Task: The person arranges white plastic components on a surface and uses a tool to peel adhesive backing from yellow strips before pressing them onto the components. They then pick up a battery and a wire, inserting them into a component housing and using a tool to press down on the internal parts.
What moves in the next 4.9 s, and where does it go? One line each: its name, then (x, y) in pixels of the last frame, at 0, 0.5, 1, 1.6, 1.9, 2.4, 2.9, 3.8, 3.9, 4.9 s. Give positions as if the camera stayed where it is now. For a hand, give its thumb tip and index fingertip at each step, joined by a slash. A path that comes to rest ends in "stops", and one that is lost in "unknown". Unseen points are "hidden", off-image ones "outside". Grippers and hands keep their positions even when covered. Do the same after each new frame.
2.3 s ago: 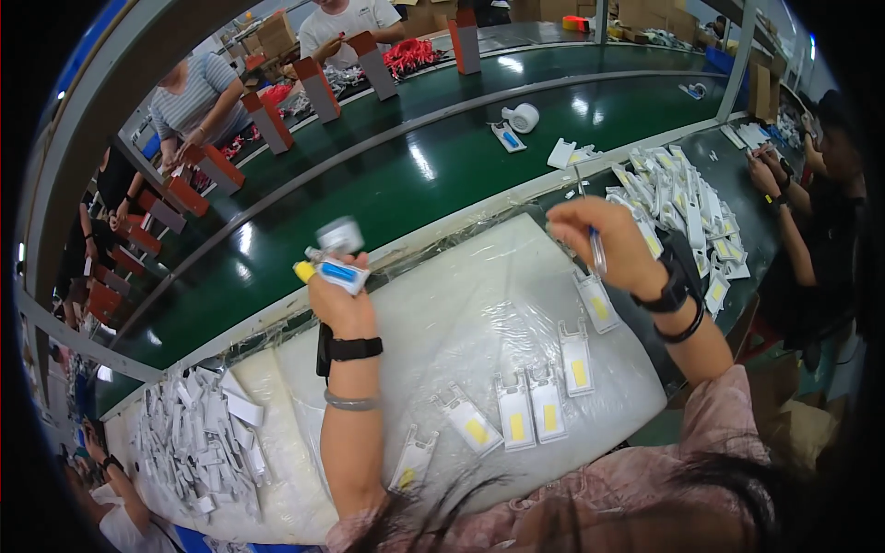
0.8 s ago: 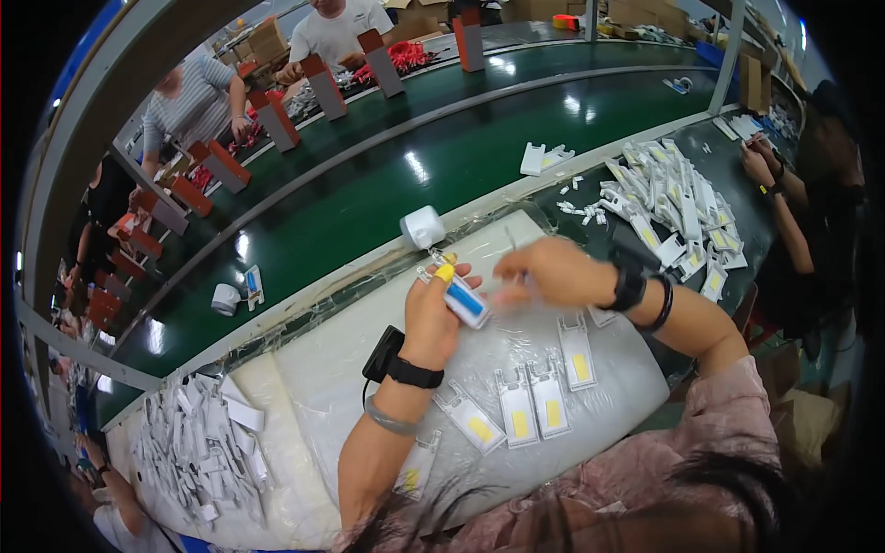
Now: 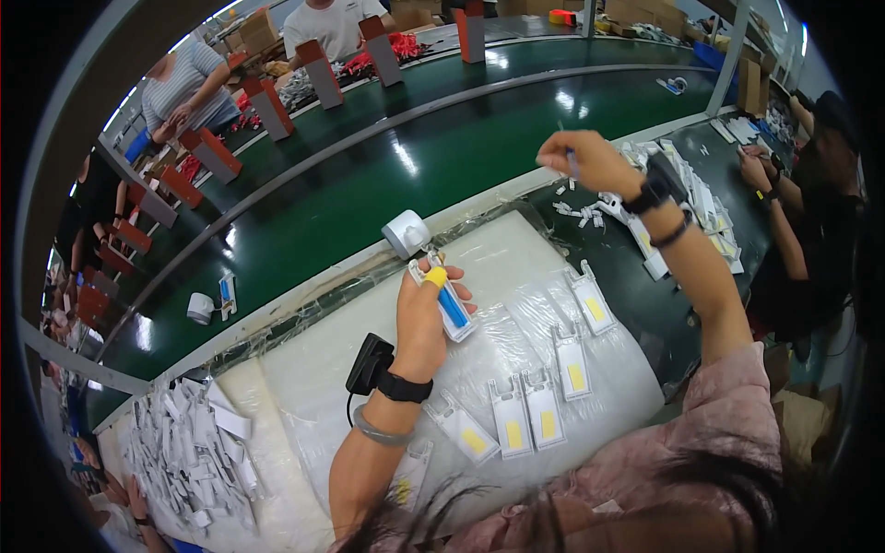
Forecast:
white lamp housing with blue battery and wired round head: (448, 304) (476, 311) (505, 287) (501, 293) (507, 300) (518, 308) (519, 309) (522, 302) stops
small screwdriver with clear blue handle: (570, 156) (534, 275) (539, 319) (568, 288) (569, 304) (570, 311) (568, 311) (565, 311) (565, 311) (564, 318)
left hand: (437, 271)/(442, 259) (483, 320)/(490, 305) (481, 302)/(490, 279) (490, 304)/(497, 290) (499, 319)/(499, 288) (511, 332)/(511, 301) (510, 333)/(508, 297) (512, 313)/(515, 296) (512, 313)/(515, 297) (520, 311)/(521, 294)
right hand: (545, 164)/(545, 157) (506, 303)/(489, 273) (515, 331)/(516, 320) (529, 291)/(537, 281) (531, 304)/(534, 296) (528, 316)/(532, 309) (527, 315)/(532, 306) (526, 314)/(533, 306) (526, 314)/(533, 306) (537, 312)/(532, 305)

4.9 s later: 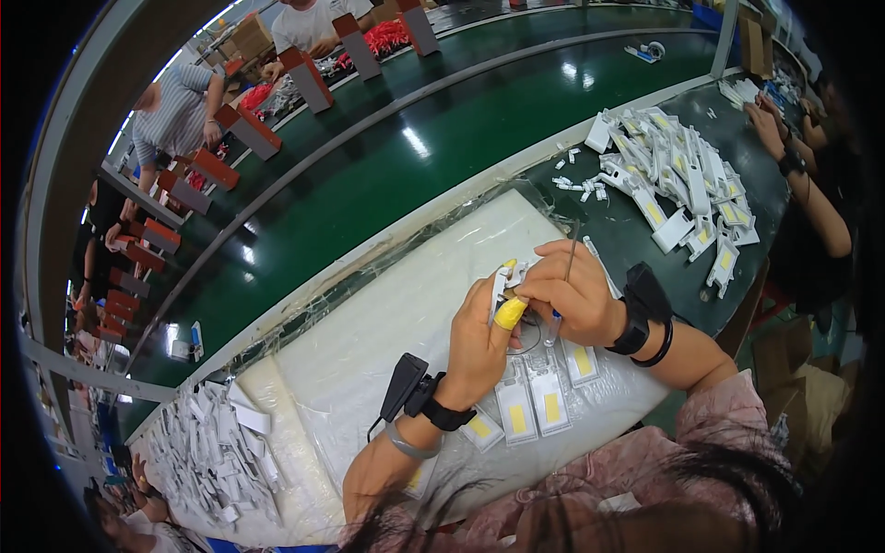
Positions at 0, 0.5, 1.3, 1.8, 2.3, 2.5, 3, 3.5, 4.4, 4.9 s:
white lamp housing with blue battery and wired round head: (506, 290) (512, 285) (295, 281) (284, 309) stops
small screwdriver with clear blue handle: (560, 301) (557, 305) (709, 303) (768, 352) (622, 322) (632, 344) (622, 357) (622, 358) (680, 212) (678, 222)
white panel with yellow LED strip: (418, 477) (418, 477) (418, 477) (418, 477) (418, 477) (425, 461) (443, 423) (420, 431) (463, 418) (463, 418)
white panel with yellow LED strip: (478, 427) (478, 427) (478, 427) (478, 427) (490, 431) (474, 419) (493, 417) stops
white panel with yellow LED strip: (602, 268) (602, 268) (602, 268) (602, 268) (602, 277) (604, 309) (605, 323) (601, 315) (634, 329) (634, 329)
left hand: (514, 296)/(516, 278) (508, 298)/(512, 283) (309, 259)/(336, 250) (457, 292)/(465, 276) (511, 451)/(498, 386) (486, 454)/(464, 394) (471, 438)/(432, 393) (414, 453)/(411, 428) (444, 346)/(443, 322) (543, 194)/(552, 180)
right hand: (533, 296)/(524, 290) (527, 302)/(525, 295) (778, 383)/(754, 384) (824, 399)/(808, 407) (605, 338)/(600, 302) (616, 369)/(608, 333) (603, 375)/(594, 352) (601, 370)/(596, 352) (654, 192)/(640, 191) (664, 198)/(644, 206)

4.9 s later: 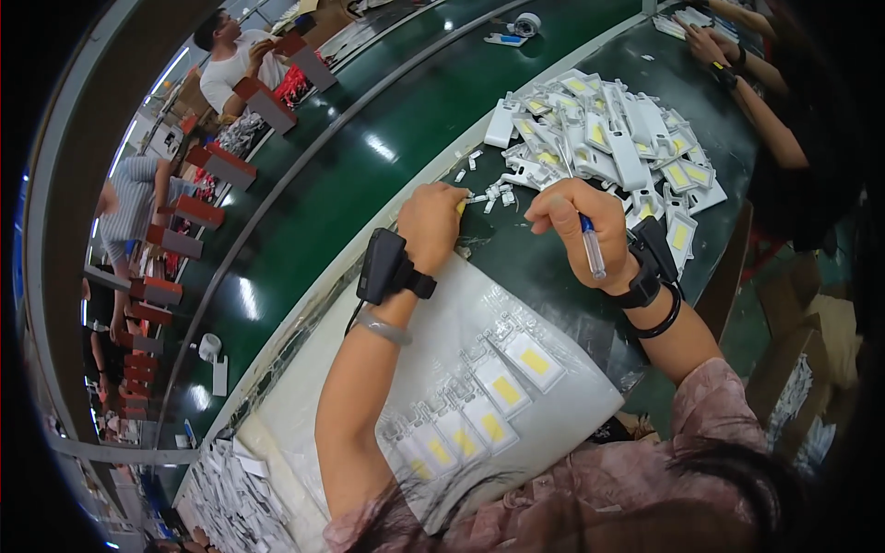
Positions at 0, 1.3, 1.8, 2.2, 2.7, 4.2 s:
small screwdriver with clear blue handle: (584, 224) (502, 352) (501, 376) (503, 378) (503, 378) (498, 367)
tiny white plastic switch piece: (472, 200) (468, 381) hidden hidden hidden hidden
left hand: (452, 211)/(461, 193) (454, 393)/(456, 380) (469, 412)/(468, 399) (470, 413)/(472, 396) (473, 417)/(468, 401) (484, 428)/(478, 399)
right hand: (552, 203)/(538, 213) (485, 381)/(465, 353) (507, 414)/(469, 383) (508, 415)/(476, 386) (507, 415)/(476, 387) (469, 396)/(482, 387)

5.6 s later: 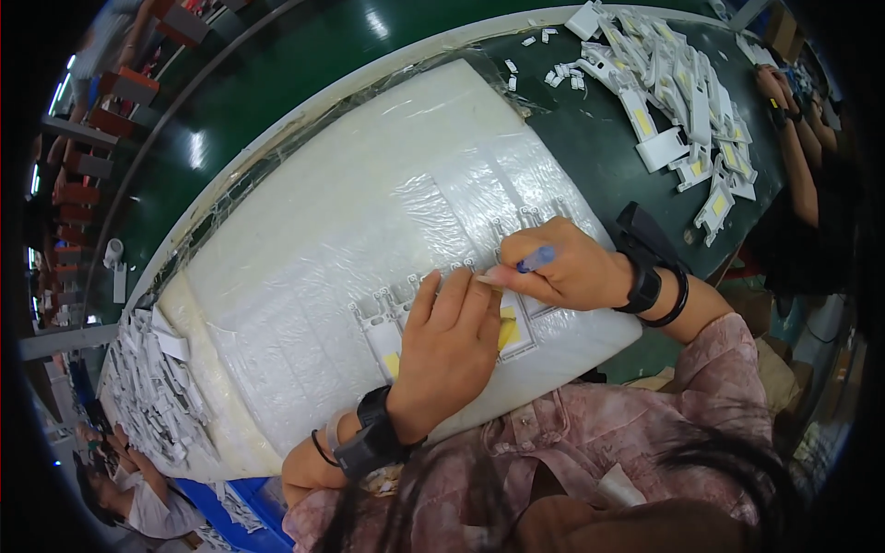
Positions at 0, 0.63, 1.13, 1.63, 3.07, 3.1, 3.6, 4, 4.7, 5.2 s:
small screwdriver with clear blue handle: (524, 265) (532, 240) (534, 236) (534, 235) (514, 251) (513, 249) (522, 241) (524, 235) (544, 210) (530, 234)
right hand: (493, 281)/(522, 273) (501, 260)/(513, 257) (500, 261)/(510, 256) (500, 261)/(512, 254) (491, 272)/(503, 256) (491, 273)/(504, 258) (496, 262)/(500, 252) (498, 259)/(508, 252) (510, 235)/(519, 246) (503, 259)/(501, 257)

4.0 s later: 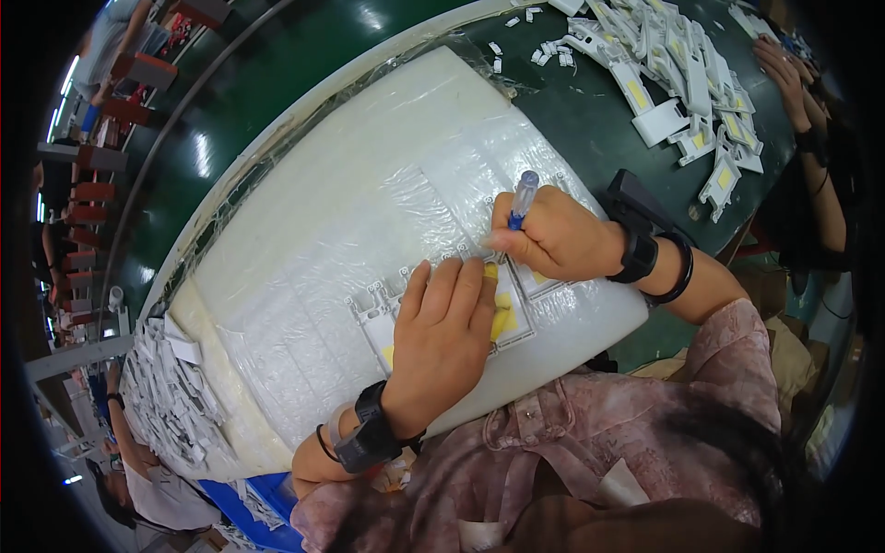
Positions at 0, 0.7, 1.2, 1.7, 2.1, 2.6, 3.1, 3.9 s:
small screwdriver with clear blue handle: (516, 220) (533, 193) (520, 218) (502, 226) (494, 231) (624, 191) (664, 129) (570, 180)
tiny white plastic switch piece: hidden hidden hidden (499, 66) (499, 66) (499, 66) (496, 56) (415, 232)
left hand: (482, 319)/(486, 274) (479, 316)/(484, 276) (477, 322)/(486, 283) (476, 322)/(494, 270) (474, 320)/(494, 264) (447, 252)/(452, 214) (484, 73)/(478, 69) (399, 249)/(397, 234)
right hand: (489, 246)/(501, 238) (498, 221)/(510, 231) (492, 246)/(492, 244) (476, 254)/(480, 250) (471, 260)/(476, 249) (574, 199)/(582, 207) (626, 111)/(622, 134) (534, 190)/(533, 188)

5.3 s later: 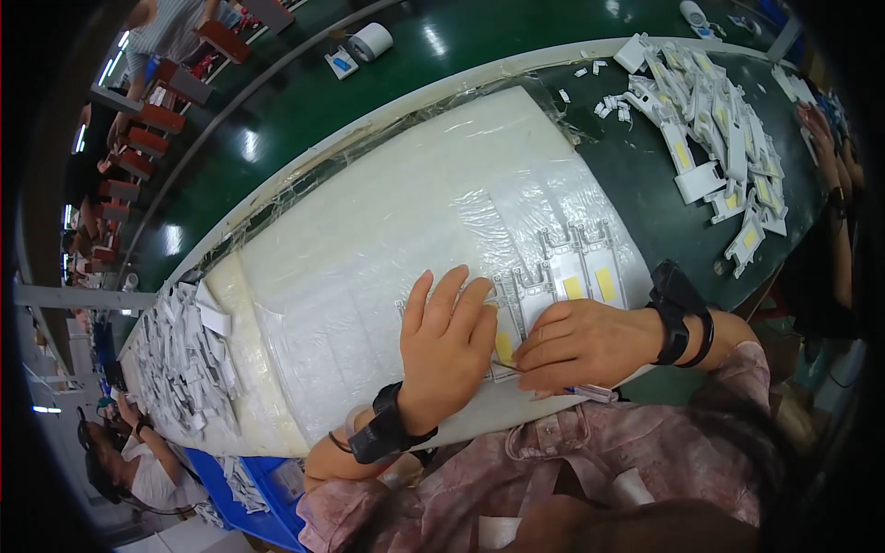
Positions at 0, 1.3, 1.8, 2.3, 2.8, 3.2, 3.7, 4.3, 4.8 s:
small screwdriver with clear blue handle: (567, 388) (565, 281) (559, 267) (551, 274) (558, 269) (560, 267) (559, 268) (557, 269) (545, 282)
white panel with yellow LED strip: (503, 343) (521, 335) stops
left hand: (485, 327)/(487, 312) (506, 349)/(503, 304) stops
right hand: (544, 394)/(533, 381) (531, 302)/(539, 296) (531, 279)/(536, 281) (523, 289)/(533, 285) (531, 282)/(536, 282) (530, 283)/(537, 283) (529, 283)/(536, 283) (527, 285)/(534, 284) (518, 295)/(526, 289)

